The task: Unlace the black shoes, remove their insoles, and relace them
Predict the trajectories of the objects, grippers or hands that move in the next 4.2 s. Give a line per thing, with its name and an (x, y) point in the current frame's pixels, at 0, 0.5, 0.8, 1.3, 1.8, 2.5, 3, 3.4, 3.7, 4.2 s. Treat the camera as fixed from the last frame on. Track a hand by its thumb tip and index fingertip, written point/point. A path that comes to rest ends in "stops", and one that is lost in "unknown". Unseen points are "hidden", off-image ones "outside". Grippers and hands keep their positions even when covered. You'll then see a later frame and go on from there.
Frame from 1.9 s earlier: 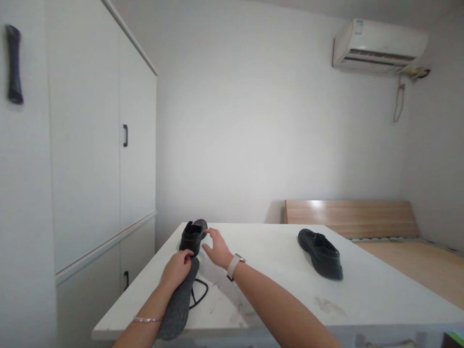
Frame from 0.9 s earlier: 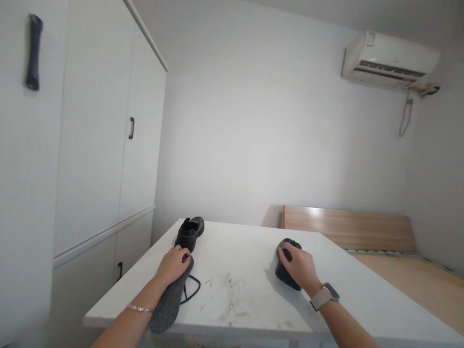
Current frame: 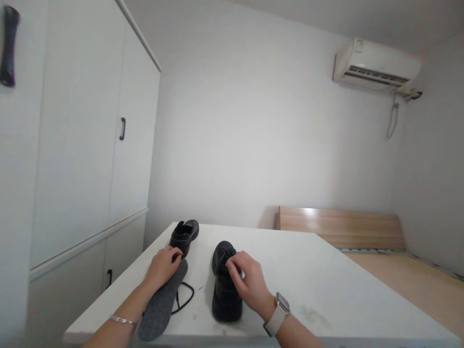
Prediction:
black shoelace: (225, 257) (236, 252) (241, 254) (240, 256) (242, 256) (244, 256) (247, 254) (246, 263) (240, 259) (240, 259)
left hand: (178, 256)/(182, 257) (232, 250)/(233, 247) (228, 258)/(230, 252) (229, 255)/(230, 253) (230, 255)/(231, 252) (230, 255)/(230, 252) (229, 255)/(229, 252) (229, 255)/(228, 255) (230, 258)/(228, 259) (227, 263)/(231, 261)
right hand: (229, 262)/(228, 271) (231, 262)/(228, 249) (233, 257)/(233, 250) (233, 262)/(232, 251) (237, 255)/(234, 255) (239, 251)/(238, 253) (248, 247)/(245, 250) (254, 244)/(243, 252) (234, 257)/(233, 254) (236, 263)/(232, 253)

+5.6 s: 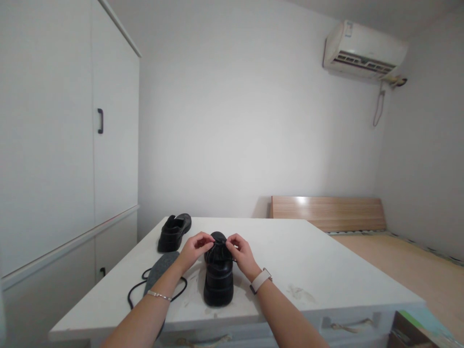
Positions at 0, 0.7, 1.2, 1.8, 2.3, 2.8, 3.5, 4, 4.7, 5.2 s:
left hand: (214, 244)/(213, 242) (215, 244)/(213, 243) (212, 239)/(211, 242) (190, 224)/(199, 233) (213, 242)/(211, 243) (212, 240)/(211, 242) (211, 238)/(210, 239) (211, 238)/(209, 239) (199, 231)/(199, 234) (187, 224)/(185, 246)
right hand: (226, 243)/(228, 246) (225, 244)/(227, 244) (240, 232)/(242, 235) (231, 239)/(230, 242) (226, 242)/(226, 243) (226, 242)/(225, 243) (229, 239)/(230, 236) (230, 239)/(230, 242) (240, 233)/(238, 240) (242, 230)/(240, 239)

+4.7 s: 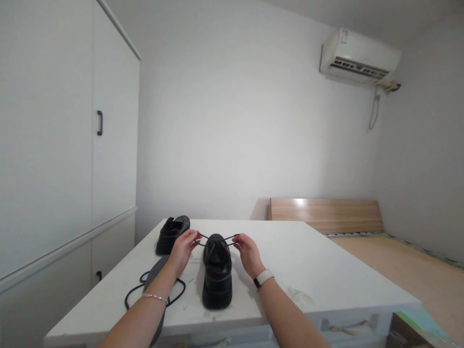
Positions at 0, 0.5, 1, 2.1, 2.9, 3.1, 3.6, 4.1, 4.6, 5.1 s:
left hand: (198, 233)/(198, 236) (186, 226)/(184, 248) (211, 244)/(211, 244) (209, 239)/(207, 240) (206, 237)/(206, 240) (208, 239)/(207, 243) (185, 227)/(186, 232) (187, 230)/(187, 222) (204, 235)/(200, 246) (213, 242)/(211, 243)
right hand: (239, 235)/(238, 241) (241, 232)/(239, 241) (226, 244)/(225, 243) (229, 241)/(230, 241) (231, 239)/(231, 240) (229, 240)/(230, 244) (250, 229)/(248, 234) (257, 228)/(256, 229) (234, 237)/(233, 238) (226, 242)/(226, 243)

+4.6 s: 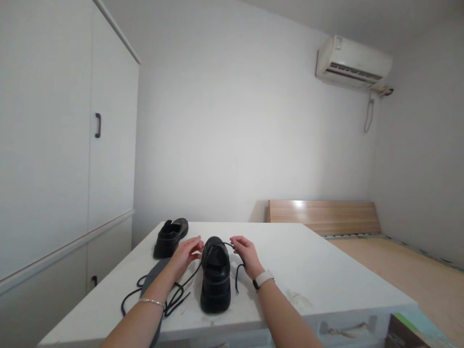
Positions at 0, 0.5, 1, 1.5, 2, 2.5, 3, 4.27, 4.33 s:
black shoelace: (217, 244) (217, 244) (218, 245) (219, 240) (227, 242) (223, 242) (201, 249) (188, 255) (187, 257)
left hand: (202, 238)/(199, 250) (211, 245)/(210, 246) (212, 243)/(211, 244) (202, 239)/(200, 238) (205, 247)/(204, 251) (189, 223)/(188, 225) (205, 212)/(204, 214) (190, 233)/(191, 232) (189, 241)/(191, 233)
right hand: (233, 240)/(231, 241) (225, 245)/(225, 247) (227, 243)/(226, 243) (239, 236)/(242, 239) (260, 231)/(256, 235) (268, 229)/(267, 228) (212, 225)/(210, 225) (204, 268)/(207, 266) (201, 269)/(206, 266)

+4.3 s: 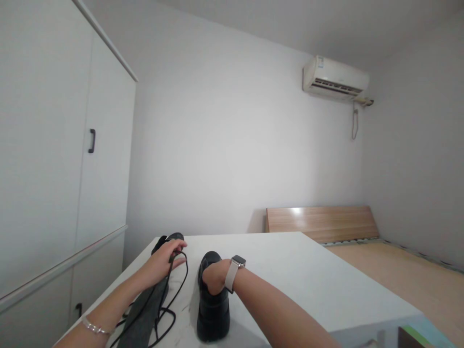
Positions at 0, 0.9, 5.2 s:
black leather shoe: (213, 300) (214, 300) (192, 250)
black shoelace: (182, 277) (194, 317) (194, 317)
left hand: (184, 259)/(186, 250) (203, 331)/(208, 292) unknown
right hand: (197, 290)/(202, 286) (214, 273)/(210, 273) (287, 259)/(285, 260)

